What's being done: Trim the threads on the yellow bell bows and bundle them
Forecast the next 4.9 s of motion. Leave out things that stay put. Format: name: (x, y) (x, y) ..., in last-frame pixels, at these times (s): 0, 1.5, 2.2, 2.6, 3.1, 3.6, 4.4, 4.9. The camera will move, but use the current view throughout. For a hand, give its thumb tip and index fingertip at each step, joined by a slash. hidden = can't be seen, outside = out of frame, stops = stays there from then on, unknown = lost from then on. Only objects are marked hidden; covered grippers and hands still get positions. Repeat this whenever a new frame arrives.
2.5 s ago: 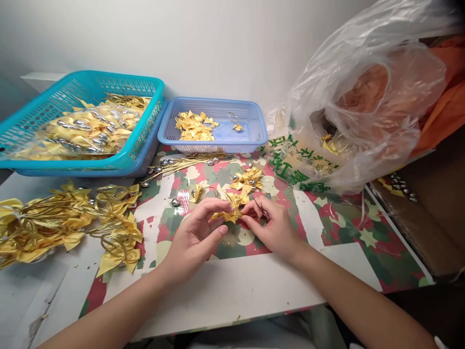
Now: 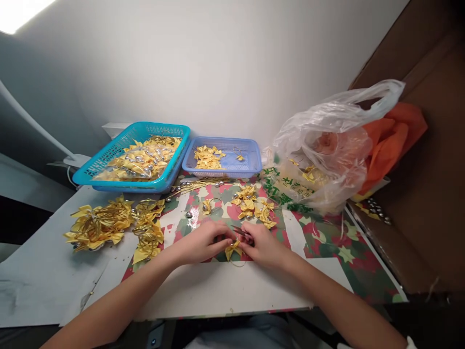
thread snips: (243, 234) (245, 226) (244, 227) (245, 227) (248, 227) (249, 231) (248, 228) (274, 205)
yellow bell bow: (233, 248) (233, 224) (233, 227) (233, 227) (233, 225) (233, 225) (232, 223) (211, 210)
left hand: (235, 240)/(237, 245) (234, 224)/(234, 227) (235, 226)/(234, 228) (233, 223)/(227, 222) (232, 225)/(230, 223) (231, 226)/(231, 225) (226, 228)/(223, 227) (202, 212)/(204, 211)
right hand: (241, 244)/(248, 244) (243, 229)/(252, 234) (239, 229)/(251, 236) (240, 229)/(253, 236) (246, 230)/(258, 235) (246, 234)/(254, 236) (246, 231)/(254, 234) (268, 208)/(278, 216)

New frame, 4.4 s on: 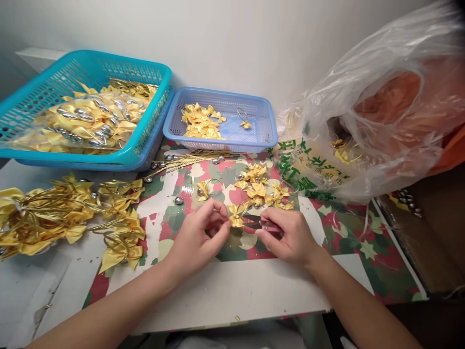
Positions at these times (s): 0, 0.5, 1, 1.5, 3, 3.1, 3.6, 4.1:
thread snips: (259, 223) (300, 197) (301, 196) (302, 196) (283, 250) (280, 266) (278, 283) (259, 233)
yellow bell bow: (236, 215) (208, 199) stops
yellow bell bow: (280, 200) (280, 200) (280, 200) (281, 200) (257, 243) (249, 241) (250, 238) (241, 219)
left hand: (229, 223)/(226, 222) (195, 203)/(197, 202) (235, 241)/(241, 249) (235, 241)/(241, 249) (256, 249)/(253, 240) (259, 254)/(254, 238) (250, 235)/(249, 229) (244, 225)/(237, 220)
right hand: (257, 228)/(266, 231) (289, 200)/(304, 213) (288, 202)/(295, 201) (293, 199)/(305, 204) (267, 237)/(280, 250) (262, 242)/(277, 258) (260, 241)/(274, 259) (256, 239)/(264, 234)

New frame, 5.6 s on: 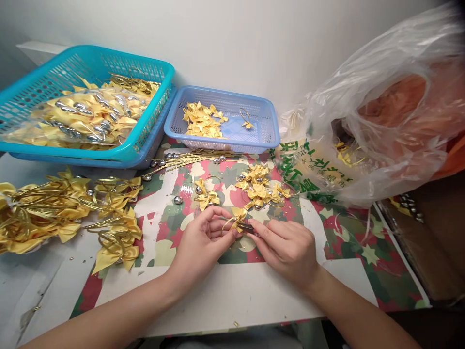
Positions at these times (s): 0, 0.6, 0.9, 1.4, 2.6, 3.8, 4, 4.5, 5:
thread snips: (248, 228) (249, 227) (249, 228) (250, 229) (263, 228) (259, 228) (259, 228) (254, 229) (295, 199)
yellow bell bow: (239, 219) (241, 219) (241, 219) (242, 222) (239, 222) (237, 222) (238, 222) (235, 229) (198, 203)
left hand: (241, 228)/(229, 220) (241, 229)/(229, 219) (242, 229)/(228, 220) (243, 230)/(234, 219) (229, 235)/(235, 249) (225, 232)/(220, 250) (226, 232)/(220, 249) (224, 232)/(220, 241) (198, 200)/(194, 201)
right hand: (254, 231)/(249, 222) (254, 229)/(251, 221) (254, 229)/(250, 222) (255, 231)/(251, 226) (251, 231)/(248, 224) (248, 231)/(246, 224) (248, 230)/(247, 223) (247, 232)/(244, 229) (274, 206)/(291, 207)

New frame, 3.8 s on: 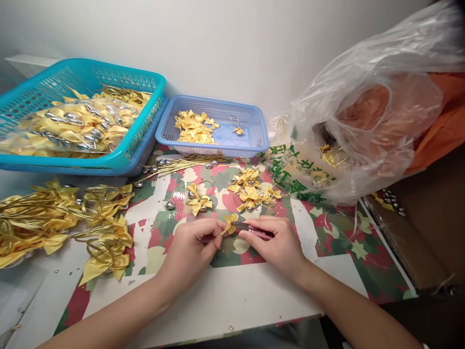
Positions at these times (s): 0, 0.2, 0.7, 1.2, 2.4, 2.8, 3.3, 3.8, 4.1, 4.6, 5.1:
thread snips: (251, 230) (251, 229) (247, 230) (284, 199) (260, 256) (279, 227) (260, 235) (256, 232) (253, 233) stops
yellow bell bow: (230, 225) (230, 224) (227, 231) (190, 207) (184, 212) stops
yellow bell bow: hidden hidden (266, 196) (266, 196) (237, 234) stops
left hand: (218, 235)/(212, 253) (219, 235)/(213, 252) (217, 235)/(213, 244) (190, 204)/(186, 206) (244, 237)/(236, 226) (239, 234)/(230, 218) (236, 235)/(228, 223) stops
right hand: (240, 233)/(239, 226) (240, 232)/(240, 226) (240, 234)/(237, 231) (265, 207)/(281, 207) (255, 247)/(250, 254) (274, 235)/(274, 219) (249, 242)/(256, 235) (249, 240)/(256, 233) (248, 241)/(255, 234) (249, 239)/(255, 237) (249, 239)/(256, 238)

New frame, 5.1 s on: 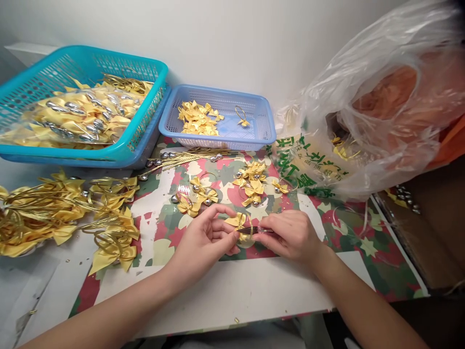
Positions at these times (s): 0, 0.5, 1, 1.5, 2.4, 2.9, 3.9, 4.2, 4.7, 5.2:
thread snips: (257, 230) (281, 204) (300, 188) (307, 257) (264, 231) (263, 230) (255, 232) (254, 232) (273, 219) (284, 228)
yellow bell bow: (240, 227) (233, 220) (204, 198) (204, 207) stops
yellow bell bow: (280, 187) (280, 187) (282, 188) (255, 224) (242, 225) (239, 226) (239, 226) (239, 226) (242, 227) (246, 232)
left hand: (241, 229)/(234, 218) (229, 224)/(232, 214) (205, 217)/(209, 218) (249, 235)/(247, 227) (249, 236)/(235, 234) (249, 233)/(234, 228) (248, 233)/(232, 226) (247, 232)/(233, 223) (247, 231)/(237, 226) (250, 233)/(247, 243)
right hand: (255, 234)/(262, 233) (283, 204)/(279, 211) (286, 192)/(297, 196) (275, 224)/(292, 245) (258, 241)/(269, 235) (257, 234)/(268, 232) (257, 233)/(266, 239) (256, 233)/(268, 241) (268, 226)/(278, 229) (254, 233)/(278, 238)

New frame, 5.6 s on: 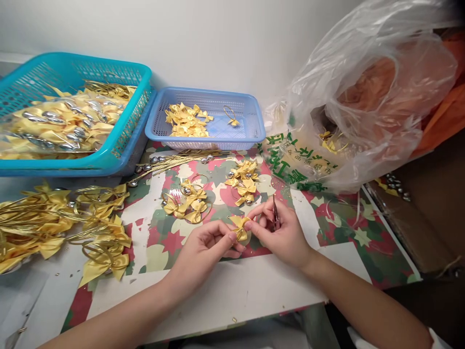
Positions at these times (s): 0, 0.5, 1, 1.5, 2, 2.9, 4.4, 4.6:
thread snips: (275, 215) (253, 230) (254, 228) (254, 230) (252, 233) (252, 230) (266, 206) (266, 206)
yellow bell bow: (239, 228) (233, 227) (233, 227) (233, 226) (235, 227) (234, 227) (198, 220) (198, 220)
left hand: (245, 233)/(235, 246) (239, 230)/(227, 246) (234, 231)/(223, 247) (233, 230)/(223, 247) (235, 232)/(226, 248) (236, 232)/(227, 249) (187, 203)/(177, 174) (191, 203)/(174, 189)
right hand: (248, 223)/(263, 225) (244, 240)/(259, 238) (245, 237)/(262, 240) (244, 240)/(259, 244) (242, 242)/(259, 245) (244, 231)/(266, 245) (257, 209)/(268, 215) (257, 209)/(269, 216)

